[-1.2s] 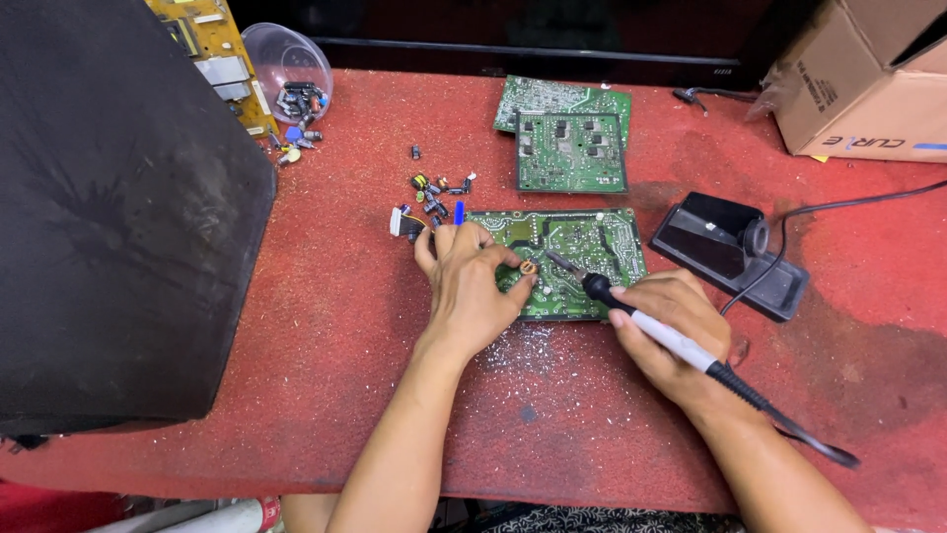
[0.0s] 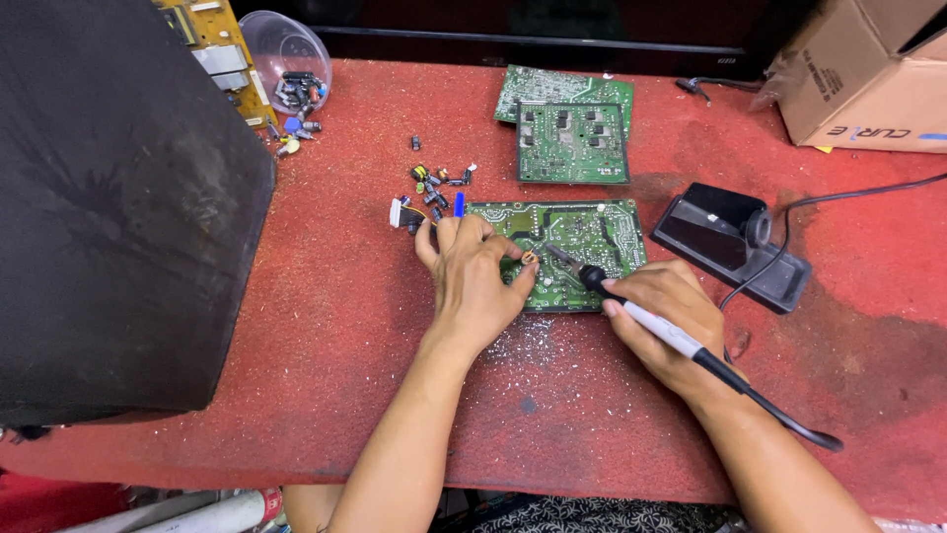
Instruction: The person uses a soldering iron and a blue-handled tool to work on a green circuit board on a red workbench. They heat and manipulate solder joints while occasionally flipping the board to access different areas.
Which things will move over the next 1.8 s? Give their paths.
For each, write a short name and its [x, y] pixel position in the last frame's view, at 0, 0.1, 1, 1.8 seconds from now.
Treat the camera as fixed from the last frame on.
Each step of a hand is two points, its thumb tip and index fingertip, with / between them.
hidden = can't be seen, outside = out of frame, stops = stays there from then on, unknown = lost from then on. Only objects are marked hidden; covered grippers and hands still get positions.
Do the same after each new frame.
white and black soldering iron: [658, 326] [665, 328] [652, 331] [681, 323]
small copper coil inductor: [528, 258] [529, 258] [527, 252] [522, 229]
left hand: [530, 271]/[513, 262] [530, 270]/[513, 262] [524, 261]/[512, 260] [496, 219]/[493, 219]
right hand: [607, 299]/[604, 288] [611, 302]/[608, 290] [601, 301]/[601, 288] [629, 288]/[635, 275]

